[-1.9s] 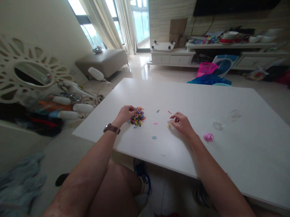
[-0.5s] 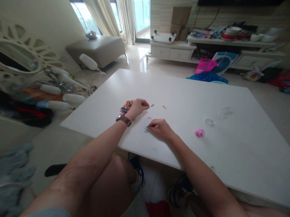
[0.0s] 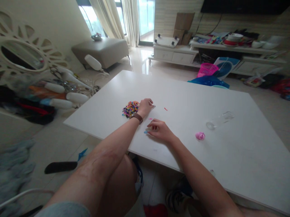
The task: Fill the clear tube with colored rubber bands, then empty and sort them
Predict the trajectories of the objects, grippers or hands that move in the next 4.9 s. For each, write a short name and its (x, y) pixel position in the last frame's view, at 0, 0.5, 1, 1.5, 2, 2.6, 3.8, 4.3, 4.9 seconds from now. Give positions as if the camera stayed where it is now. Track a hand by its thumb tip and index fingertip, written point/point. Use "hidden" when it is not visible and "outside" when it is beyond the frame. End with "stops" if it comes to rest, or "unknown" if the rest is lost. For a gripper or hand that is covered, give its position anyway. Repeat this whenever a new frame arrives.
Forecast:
blue rubber band: hidden hidden hidden hidden hidden hidden hidden (143, 107) (158, 113)
left hand: (153, 107)/(153, 105) (149, 99)/(148, 99) (133, 105)/(133, 105) (155, 114)/(156, 109) (149, 105)/(151, 103) (132, 110)/(134, 109) (133, 108)/(135, 107) (142, 107)/(142, 107) (160, 114)/(159, 112)
right hand: (148, 132)/(147, 129) (151, 126)/(150, 125) (153, 124)/(151, 125) (156, 122)/(154, 123) (156, 122)/(154, 123) (156, 122)/(155, 123) (156, 122)/(154, 123) (161, 117)/(160, 118) (159, 116)/(161, 116)

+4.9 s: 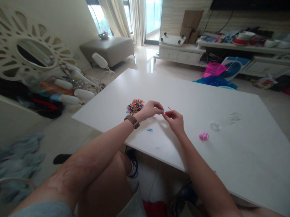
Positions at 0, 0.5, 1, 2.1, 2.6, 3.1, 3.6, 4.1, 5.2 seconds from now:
blue rubber band: (162, 112) (155, 112) (154, 112) (151, 128) (150, 129) (150, 129) (150, 129) (150, 129) hidden
yellow rubber band: (164, 113) (168, 119) (166, 121) hidden hidden hidden hidden hidden hidden
left hand: (164, 112)/(163, 111) (154, 112)/(156, 112) (152, 113)/(155, 113) (149, 128)/(151, 128) (142, 116)/(143, 116) (135, 117)/(138, 116) (135, 116)/(137, 116) (135, 116)/(137, 116) (151, 117)/(152, 118)
right hand: (163, 114)/(164, 115) (169, 118)/(168, 119) (168, 121)/(166, 121) (168, 119)/(167, 119) (167, 118)/(167, 118) (156, 125)/(158, 125) (157, 125)/(158, 125) (157, 125)/(158, 126) (157, 124)/(154, 121)

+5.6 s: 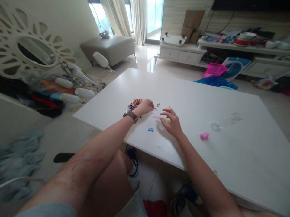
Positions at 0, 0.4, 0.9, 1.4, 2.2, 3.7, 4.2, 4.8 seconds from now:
yellow rubber band: hidden hidden hidden (163, 115) (169, 121) stops
left hand: (152, 110)/(154, 111) (156, 106)/(157, 105) (156, 109)/(156, 107) (164, 116)/(163, 113) (155, 113)/(160, 110) (139, 115)/(141, 114) (138, 108)/(139, 109) (139, 110)/(140, 111)
right hand: (162, 119)/(159, 116) (162, 118)/(161, 116) (165, 117)/(162, 116) (163, 116)/(163, 116) (169, 119)/(169, 120) stops

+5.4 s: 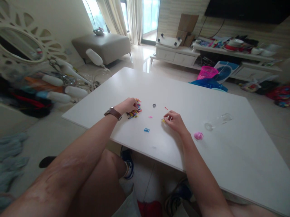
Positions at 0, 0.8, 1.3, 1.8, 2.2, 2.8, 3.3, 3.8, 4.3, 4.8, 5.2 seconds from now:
black rubber band: hidden (151, 112) (155, 110) (153, 104) hidden hidden hidden hidden hidden hidden hidden
pink rubber band: hidden hidden hidden hidden hidden (160, 112) (152, 113) (150, 116) stops
left hand: (135, 110)/(135, 111) (152, 113)/(152, 110) (155, 112)/(155, 110) (154, 105)/(154, 104) (155, 106)/(154, 105) (164, 111)/(160, 112) (151, 114)/(153, 113) (150, 117)/(152, 115) (148, 118)/(153, 117) (137, 109)/(140, 107) (132, 116)/(137, 115)
right hand: (164, 119)/(164, 119) (157, 121)/(155, 117) (158, 119)/(156, 114) (160, 118)/(158, 115) (161, 117)/(159, 114) (160, 118)/(157, 115) (160, 117)/(158, 115) (160, 118)/(158, 117) stops

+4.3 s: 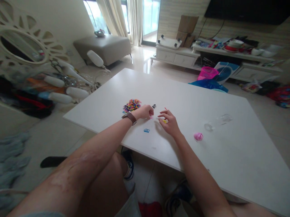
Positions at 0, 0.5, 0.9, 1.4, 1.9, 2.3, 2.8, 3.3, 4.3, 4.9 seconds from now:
pink rubber band: hidden hidden hidden hidden hidden hidden (150, 115) (156, 118) (150, 117) (150, 117)
left hand: (148, 118)/(153, 117) (137, 109)/(140, 107) (132, 116)/(137, 116) (133, 114)/(135, 114) (133, 111)/(136, 112) (136, 111)/(137, 112) (151, 116)/(152, 113) (159, 117)/(158, 116) (149, 119)/(151, 116) (155, 113)/(157, 113)

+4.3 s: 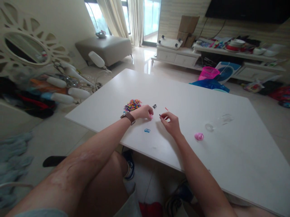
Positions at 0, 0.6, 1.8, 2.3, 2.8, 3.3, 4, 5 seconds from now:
black rubber band: (160, 115) (159, 116) (153, 106) (154, 107) (154, 107) (154, 107) hidden hidden
left hand: (150, 119)/(152, 117) (155, 114)/(157, 114) (152, 105)/(152, 103) (140, 108)/(141, 107) (134, 115)/(137, 114) (137, 110)/(138, 111) (160, 114)/(159, 112) (160, 111)/(159, 110)

